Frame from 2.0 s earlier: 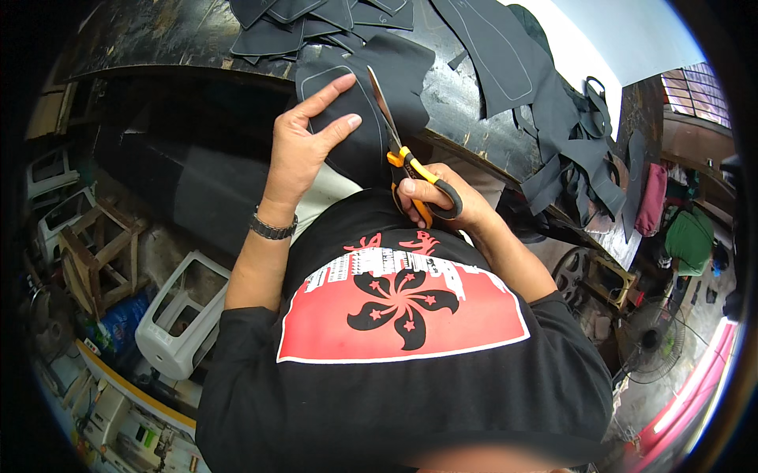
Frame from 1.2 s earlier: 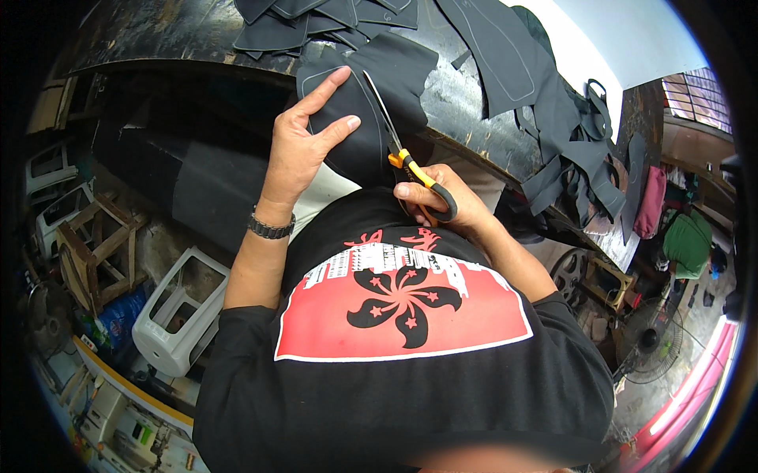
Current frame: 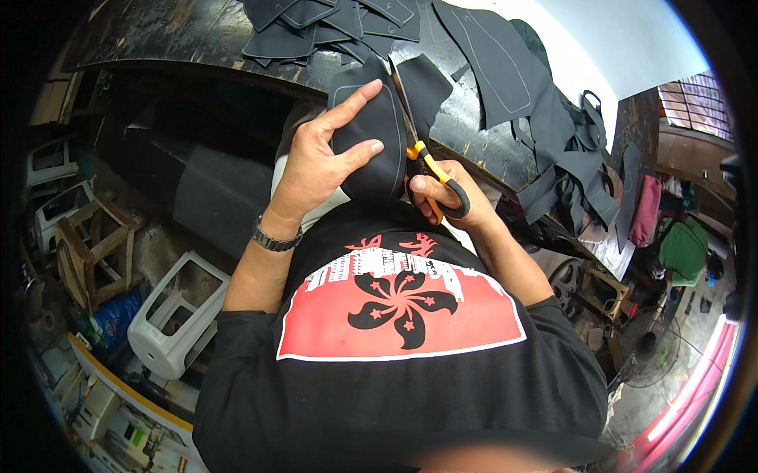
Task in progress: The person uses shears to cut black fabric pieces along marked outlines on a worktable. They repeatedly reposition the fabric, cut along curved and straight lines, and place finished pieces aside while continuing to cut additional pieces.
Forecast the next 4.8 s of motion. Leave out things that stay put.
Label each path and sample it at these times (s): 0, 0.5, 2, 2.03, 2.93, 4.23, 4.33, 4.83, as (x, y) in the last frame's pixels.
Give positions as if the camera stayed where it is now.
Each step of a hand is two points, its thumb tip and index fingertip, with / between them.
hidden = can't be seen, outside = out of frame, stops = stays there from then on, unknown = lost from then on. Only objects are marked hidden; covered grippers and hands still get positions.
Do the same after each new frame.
yellow and black shears: (415, 140) (425, 136) (429, 153) (429, 152) (435, 156) (435, 129) (435, 126) (433, 134)
small outlined black fabric piece: (370, 130) (370, 140) (378, 152) (378, 153) (360, 125) (353, 76) (354, 78) (344, 75)
left hand: (380, 149)/(379, 89) (370, 163)/(390, 114) (380, 174)/(401, 113) (380, 174)/(401, 113) (331, 118)/(358, 65) (382, 99)/(398, 94) (382, 102)/(398, 93) (368, 93)/(389, 83)
right hand: (408, 181)/(421, 199) (435, 178)/(431, 191) (424, 202)/(422, 205) (424, 201)/(423, 206) (440, 198)/(450, 215) (428, 174)/(424, 185) (431, 171)/(425, 180) (422, 178)/(431, 191)

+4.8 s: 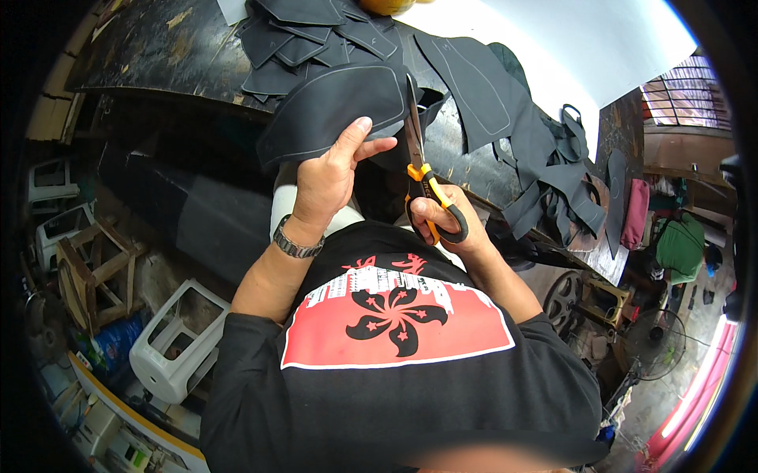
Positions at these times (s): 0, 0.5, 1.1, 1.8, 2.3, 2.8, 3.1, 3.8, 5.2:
yellow and black shears: (418, 161) (414, 164) (417, 158) (422, 145) (423, 151) (429, 161) (434, 168) (469, 100) (502, 107)
small outlined black fabric piece: (334, 111) (330, 110) (331, 114) (339, 120) (336, 115) (333, 115) (330, 116) (330, 116) (312, 3)
black fabric offcut: hidden hidden hidden hidden hidden hidden hidden (400, 123) (420, 138)
left hand: (357, 127)/(375, 117) (355, 123)/(372, 120) (352, 133)/(368, 122) (365, 145)/(379, 135) (344, 138)/(363, 132) (344, 139)/(355, 119) (338, 142)/(347, 119) (346, 133)/(352, 122) (414, 158)/(417, 97)
right hand: (409, 202)/(419, 214) (403, 204)/(419, 221) (405, 198)/(421, 213) (413, 187)/(417, 200) (418, 195)/(423, 206) (425, 204)/(436, 210) (431, 211)/(445, 214) (441, 132)/(447, 146) (445, 130)/(455, 122)

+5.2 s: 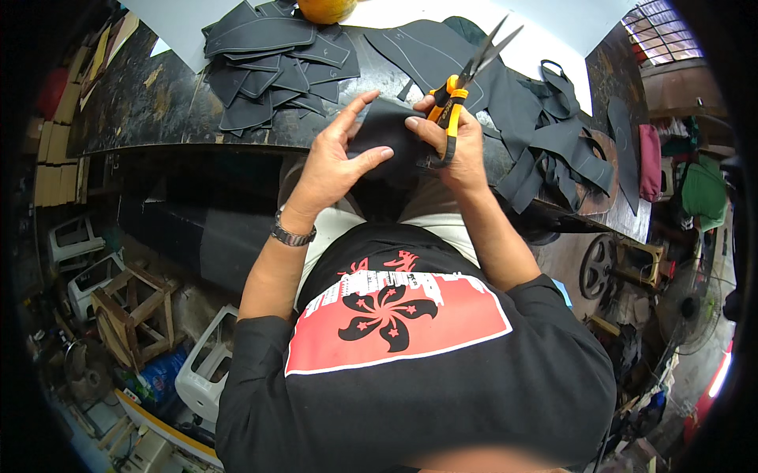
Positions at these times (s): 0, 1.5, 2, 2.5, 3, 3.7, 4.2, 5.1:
yellow and black shears: (462, 80) (557, 151) (611, 123) (557, 150) (469, 148) (437, 164) (432, 150) (433, 148)
black fabric offcut: (388, 134) (490, 182) (536, 140) stops
large outlined black fabric piece: (426, 53) (426, 53) (451, 77) (453, 85) (395, 102) (355, 91) (354, 115) (351, 121)
left hand: (387, 154)/(376, 95) (491, 174)/(524, 153) (436, 47)/(465, 27) (444, 69)/(463, 53) (383, 118)/(376, 94) (365, 138)/(358, 112) (379, 157)/(404, 147) (379, 162)/(405, 149)
right hand: (410, 119)/(419, 109) (510, 187)/(507, 167) (580, 140)/(586, 146) (516, 178)/(526, 177) (448, 181)/(451, 200) (435, 206)/(423, 210) (423, 184)/(415, 198) (424, 182)/(415, 197)

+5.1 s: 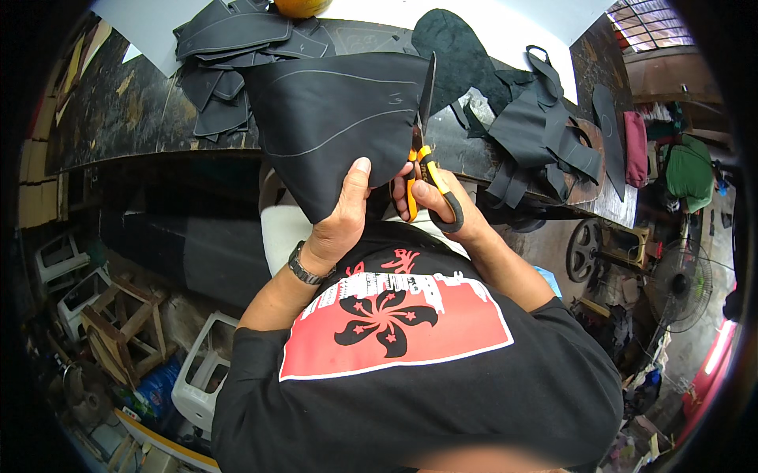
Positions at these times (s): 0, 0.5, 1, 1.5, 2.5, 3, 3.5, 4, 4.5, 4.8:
yellow and black shears: (419, 144) (418, 146) (416, 151) (428, 165) (431, 172) (432, 185) (415, 175) stops
large outlined black fabric piece: (332, 121) (332, 120) (329, 118) (324, 117) (315, 122) (307, 125) (319, 138) stops
left hand: (363, 162)/(390, 146) (366, 161)/(386, 139) (360, 157)/(382, 134) (319, 155)/(350, 157) (310, 157)/(340, 169) (304, 159)/(331, 172) (324, 183)/(344, 186) (321, 176)/(332, 167) (324, 176)/(320, 162) (319, 174)/(315, 159)
right hand: (411, 181)/(402, 196) (406, 186)/(396, 194) (396, 194)/(408, 211) (439, 213)/(435, 215) (442, 218)/(443, 217) (437, 233)/(451, 230) (426, 215)/(431, 224) (418, 219)/(430, 230) (414, 209)/(422, 223) (412, 218)/(425, 226)

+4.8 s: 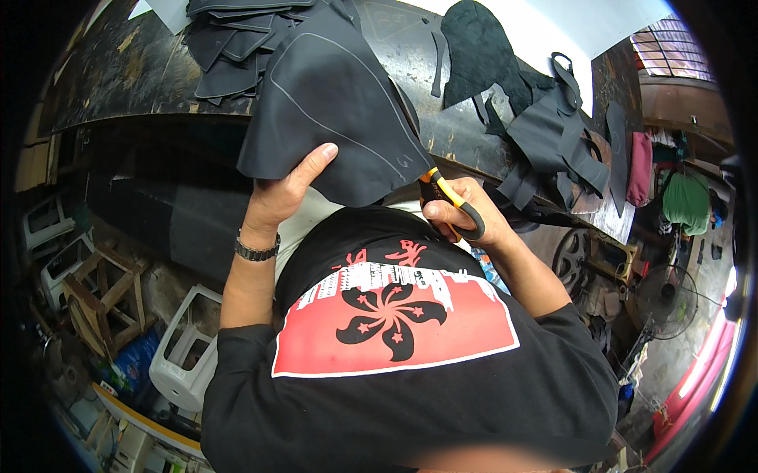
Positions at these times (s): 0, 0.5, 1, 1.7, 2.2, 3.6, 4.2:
yellow and black shears: (429, 168) (429, 156) (427, 160) (426, 157) (425, 168) (426, 153) (431, 138)
large outlined black fabric piece: (330, 109) (338, 114) (335, 119) (344, 134) (342, 137) (352, 149) (358, 147)
left hand: (329, 150)/(326, 134) (336, 158)/(334, 139) (332, 161)/(330, 139) (330, 176)/(331, 151) (317, 167)/(320, 140) (327, 167)/(328, 144) (329, 166)/(334, 133)
right hand: (422, 208)/(431, 218) (425, 200)/(433, 215) (423, 202)/(433, 218) (426, 202)/(429, 213) (423, 210)/(436, 224) (416, 197)/(439, 216) (424, 181)/(443, 204)

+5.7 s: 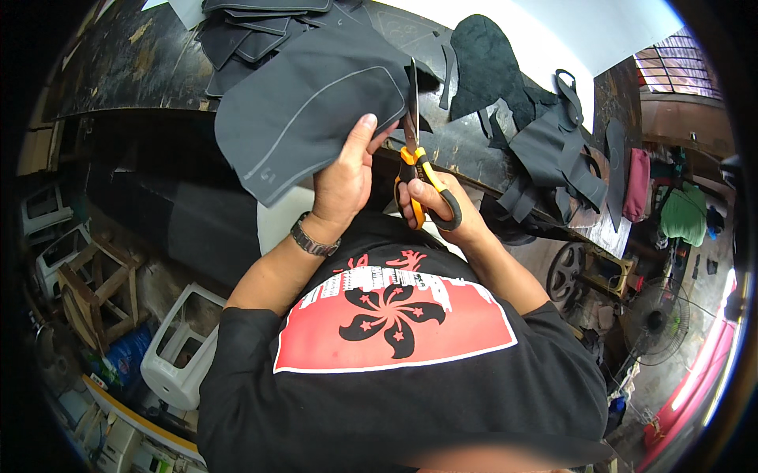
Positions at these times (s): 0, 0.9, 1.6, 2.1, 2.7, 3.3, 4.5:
yellow and black shears: (412, 144) (414, 147) (418, 159) (417, 152) (415, 156) (413, 151) (401, 153)
large outlined black fabric piece: (310, 109) (303, 123) (301, 113) (306, 114) (303, 115) (312, 112) (310, 94)
left hand: (367, 120)/(363, 96) (373, 129)/(381, 109) (358, 117)/(370, 103) (361, 129)/(370, 113) (360, 131)/(371, 117) (356, 143)/(365, 124) (350, 107)/(344, 96)
right hand: (405, 183)/(406, 198) (415, 186)/(408, 201) (412, 199)/(421, 214) (417, 192)/(421, 212) (414, 194)/(419, 213) (412, 190)/(418, 209) (400, 197)/(401, 203)

